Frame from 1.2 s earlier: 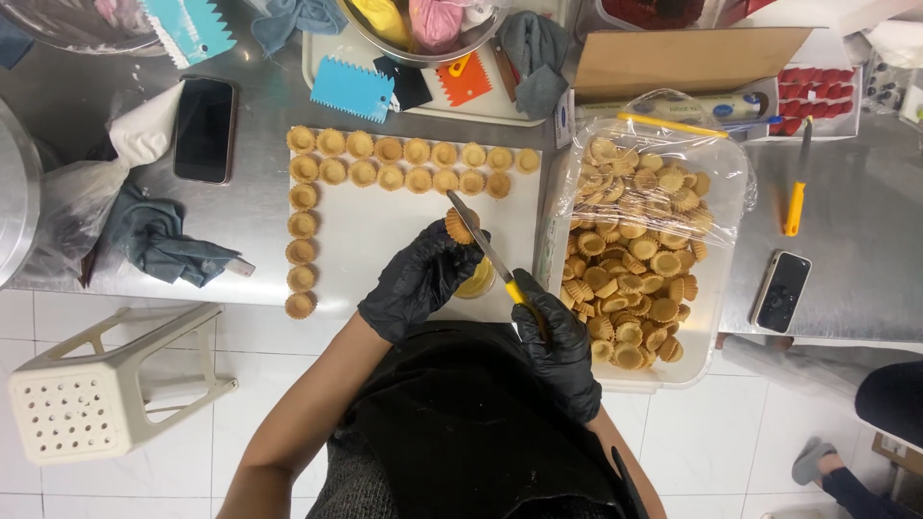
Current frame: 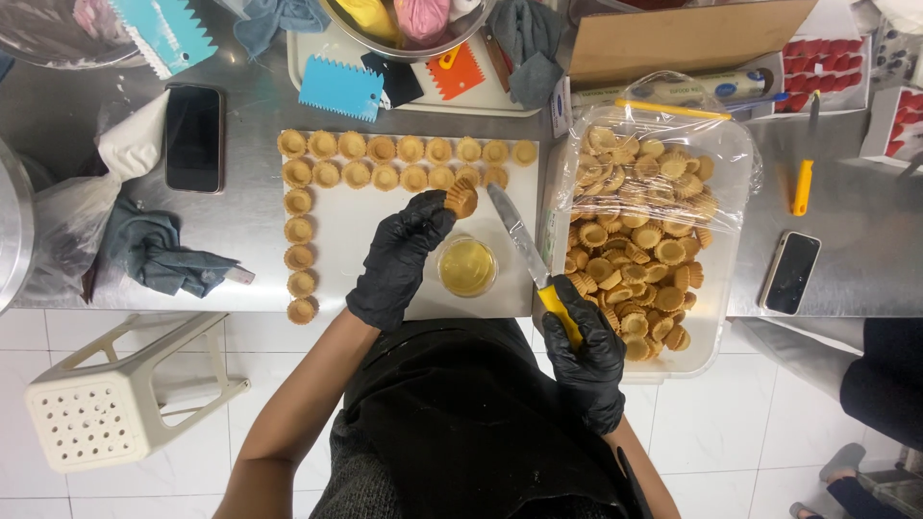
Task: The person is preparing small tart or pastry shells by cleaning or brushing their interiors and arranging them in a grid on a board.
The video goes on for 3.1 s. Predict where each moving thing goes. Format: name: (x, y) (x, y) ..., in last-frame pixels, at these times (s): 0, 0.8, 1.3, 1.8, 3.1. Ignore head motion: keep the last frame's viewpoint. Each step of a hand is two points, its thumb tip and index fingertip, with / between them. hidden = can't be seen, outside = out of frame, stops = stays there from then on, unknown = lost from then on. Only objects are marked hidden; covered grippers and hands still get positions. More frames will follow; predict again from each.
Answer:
yellow-handled spatula knife: (535, 265) (525, 261) (560, 272) (604, 282) (589, 270)
small fluted tart shell: (460, 199) (471, 192) (503, 173) hidden (521, 179)
left hand: (442, 224)/(443, 206) (452, 214)/(458, 200) (494, 192)/(495, 176) (516, 186)/(519, 180) (510, 217)/(524, 206)
right hand: (547, 316)/(564, 284) (539, 309)/(549, 281) (577, 328)/(582, 302) (612, 323)/(611, 296) (601, 312)/(605, 277)

